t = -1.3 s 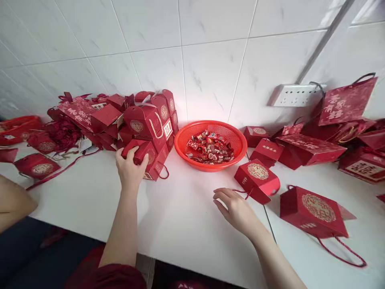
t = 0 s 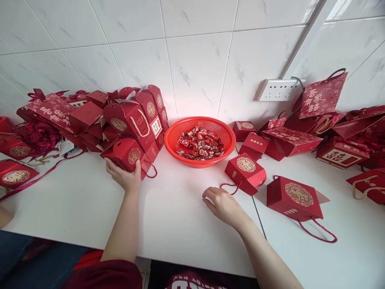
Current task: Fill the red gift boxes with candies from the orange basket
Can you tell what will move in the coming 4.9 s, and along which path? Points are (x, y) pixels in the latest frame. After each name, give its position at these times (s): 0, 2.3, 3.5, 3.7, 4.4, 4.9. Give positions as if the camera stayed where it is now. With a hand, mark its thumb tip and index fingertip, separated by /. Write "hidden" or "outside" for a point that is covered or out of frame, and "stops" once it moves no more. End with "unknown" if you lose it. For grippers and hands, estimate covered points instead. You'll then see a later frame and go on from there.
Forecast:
red gift box with gold emblem: (127, 154) (156, 111) stops
red gift box with gold emblem: (245, 173) (224, 174) (216, 183) (216, 181) (217, 189) (220, 196)
right hand: (207, 199)/(205, 201) (235, 187)/(223, 183) (223, 196)/(216, 195) (223, 193)/(215, 193) (229, 185)/(241, 195) (233, 194)/(243, 197)

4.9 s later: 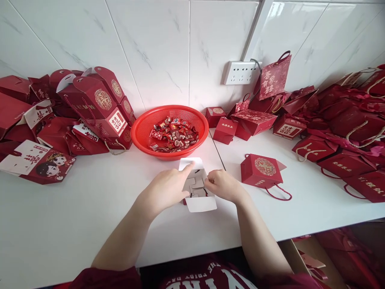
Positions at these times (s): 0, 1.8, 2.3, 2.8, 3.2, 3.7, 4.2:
red gift box with gold emblem: (197, 187) (182, 182) (181, 184) (181, 184) (181, 183) (182, 185) (181, 187)
red and white wrapped candy: hidden (177, 145) (171, 188) stops
small red and gold wrapped candy: hidden hidden hidden (176, 137) (184, 141) (179, 189) (179, 189)
left hand: (185, 190)/(194, 167) (167, 172)/(163, 181) (168, 171)/(164, 182) (142, 167)/(149, 172) (166, 172)/(160, 182) (168, 173)/(166, 181) (167, 174)/(160, 184)
right hand: (210, 182)/(219, 183) (180, 133)/(179, 142) (173, 142)/(171, 145) (172, 141)/(176, 144) (185, 136)/(180, 140) (192, 153)/(184, 153) (191, 137)/(187, 138)

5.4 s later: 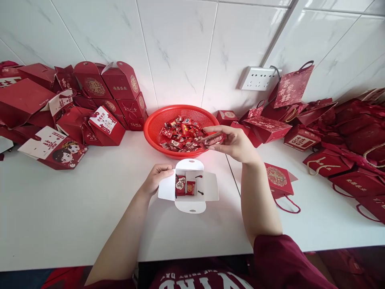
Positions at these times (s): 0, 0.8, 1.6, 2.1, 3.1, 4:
red gift box with gold emblem: (189, 185) (190, 188) (190, 184) (192, 185) (194, 184) (194, 179)
dark red candy packet: (214, 140) (213, 173) hidden hidden hidden hidden
red wrapped candy: hidden hidden hidden (183, 132) (190, 185) hidden
left hand: (175, 171)/(164, 180) (176, 173)/(166, 181) (176, 171)/(168, 179) (178, 172)/(169, 181) (178, 169)/(169, 179) (184, 177)/(183, 161)
right hand: (210, 147)/(204, 130) (218, 175)/(218, 193) (190, 141)/(186, 139) (188, 140)/(184, 136) (219, 172)/(213, 164) (206, 184)/(203, 176)

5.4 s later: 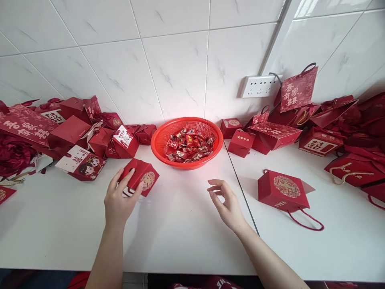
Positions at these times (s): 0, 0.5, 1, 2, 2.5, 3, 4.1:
red gift box with gold emblem: (141, 177) (140, 150) (143, 147) (143, 147) (143, 147) (143, 147) hidden
red gift box with cord handle: (283, 191) (283, 191) (283, 191) (204, 178) (192, 189) (194, 187) (195, 184)
left hand: (141, 182)/(133, 169) (147, 154)/(138, 146) (151, 143)/(141, 130) (201, 194)/(205, 178) (184, 181)/(189, 179) (175, 187)/(182, 185) (182, 184)/(189, 167)
right hand: (213, 190)/(210, 184) (211, 193)/(207, 188) (258, 175)/(259, 166) (216, 182)/(211, 178) (200, 202)/(193, 188) (201, 199)/(197, 182) (205, 198)/(200, 194)

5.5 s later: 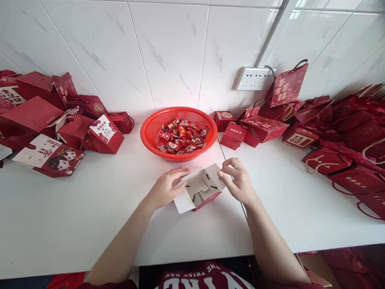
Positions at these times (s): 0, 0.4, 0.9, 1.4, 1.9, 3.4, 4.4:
red gift box with cord handle: (200, 189) (198, 203) (192, 210) (185, 182) (183, 181) (189, 185) (189, 185)
large red packet with gold characters: hidden hidden hidden hidden (181, 129) (184, 148) (173, 149)
left hand: (186, 182)/(192, 172) (185, 193)/(190, 196) (186, 190)/(189, 181) (174, 167)/(165, 178) (169, 170)/(165, 180) (186, 152)/(189, 150) (170, 145)/(170, 139)
right hand: (220, 173)/(220, 178) (206, 188)/(219, 196) (202, 190)/(207, 200) (204, 175)/(212, 182) (183, 132)/(180, 127) (183, 163)/(184, 126) (189, 140)/(199, 153)

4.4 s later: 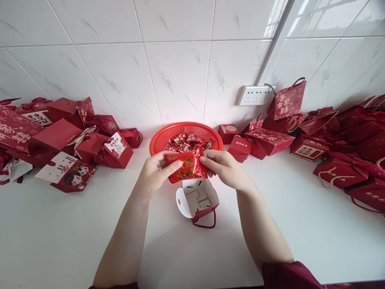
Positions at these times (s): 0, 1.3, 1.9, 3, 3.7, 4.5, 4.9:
large red packet with gold characters: (186, 166) (197, 199) (197, 199) (197, 199) (197, 199) (197, 199) hidden
red candy packet with white print: hidden hidden hidden hidden (187, 151) (193, 170) (195, 199)
left hand: (183, 162)/(182, 155) (184, 194)/(187, 188) (186, 194)/(192, 192) (187, 198)/(189, 193) (187, 198)/(189, 193) (188, 174)/(184, 177) (187, 183)/(190, 185)
right hand: (201, 157)/(210, 169) (206, 173)/(205, 177) (205, 183)/(203, 191) (189, 156)/(190, 153) (185, 155)/(187, 152) (195, 175)/(190, 169) (200, 177)/(198, 180)

